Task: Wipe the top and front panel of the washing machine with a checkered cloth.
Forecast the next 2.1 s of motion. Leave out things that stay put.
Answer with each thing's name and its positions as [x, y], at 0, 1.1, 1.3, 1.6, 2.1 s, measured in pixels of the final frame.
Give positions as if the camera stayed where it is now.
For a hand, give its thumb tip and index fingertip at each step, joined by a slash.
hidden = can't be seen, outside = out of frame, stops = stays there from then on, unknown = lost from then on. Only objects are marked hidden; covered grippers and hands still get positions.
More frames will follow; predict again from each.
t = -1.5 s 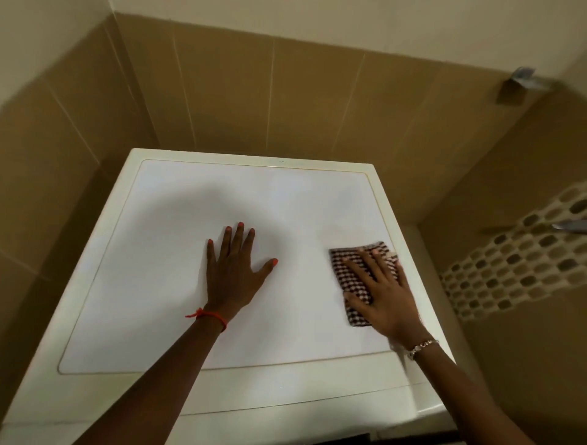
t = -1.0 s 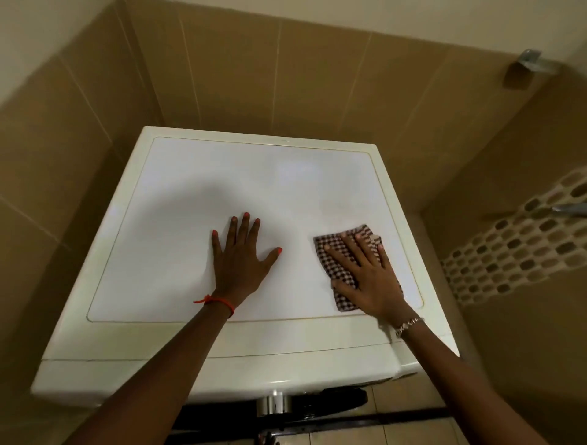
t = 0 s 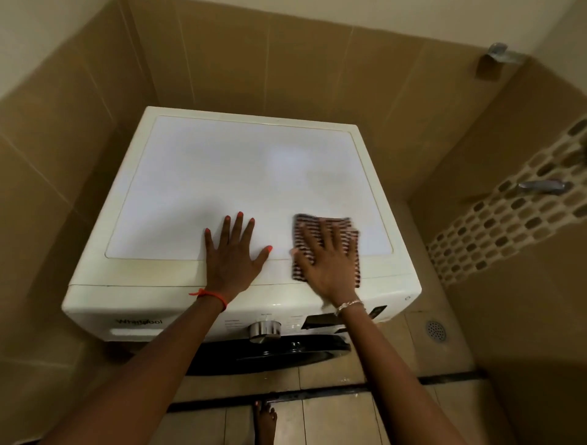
checkered cloth: [326, 250] [353, 267] [350, 274] [252, 296] [143, 323]
left hand: [270, 247]/[250, 218] [273, 259]/[261, 230] [229, 271]/[237, 238] [170, 261]/[189, 238] [176, 271]/[192, 242]
right hand: [294, 249]/[304, 222] [324, 273]/[328, 244] [319, 283]/[326, 252] [222, 326]/[220, 289] [145, 348]/[94, 336]

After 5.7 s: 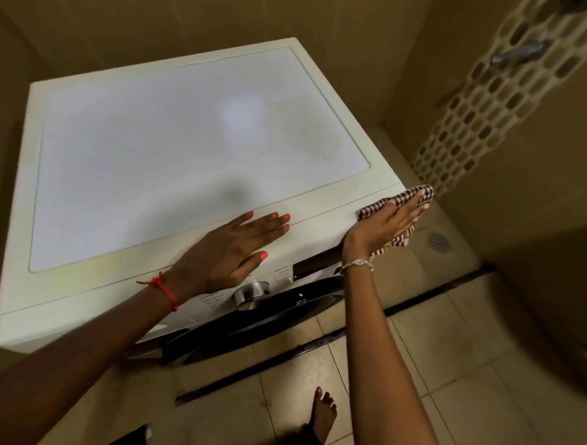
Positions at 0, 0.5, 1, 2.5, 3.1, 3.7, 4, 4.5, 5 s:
checkered cloth: [396, 217] [365, 226] [330, 237] [292, 266] [281, 182] outside outside outside outside
left hand: [266, 250]/[287, 221] [266, 251]/[288, 222] [262, 246]/[277, 208] [264, 244]/[279, 214] [206, 129]/[243, 142] outside outside outside outside

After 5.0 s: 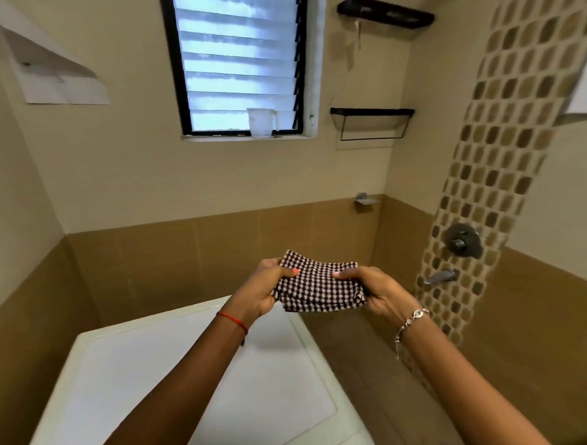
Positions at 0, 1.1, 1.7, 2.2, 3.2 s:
checkered cloth: [319, 284] [425, 182] [401, 151] [387, 115] [358, 107]
left hand: [296, 277]/[298, 264] [416, 176]/[406, 168] [396, 144]/[387, 138] [382, 109]/[371, 103] [349, 101]/[343, 100]
right hand: [330, 282]/[329, 276] [438, 172]/[444, 171] [410, 145]/[410, 145] [396, 109]/[397, 106] [364, 103]/[371, 101]

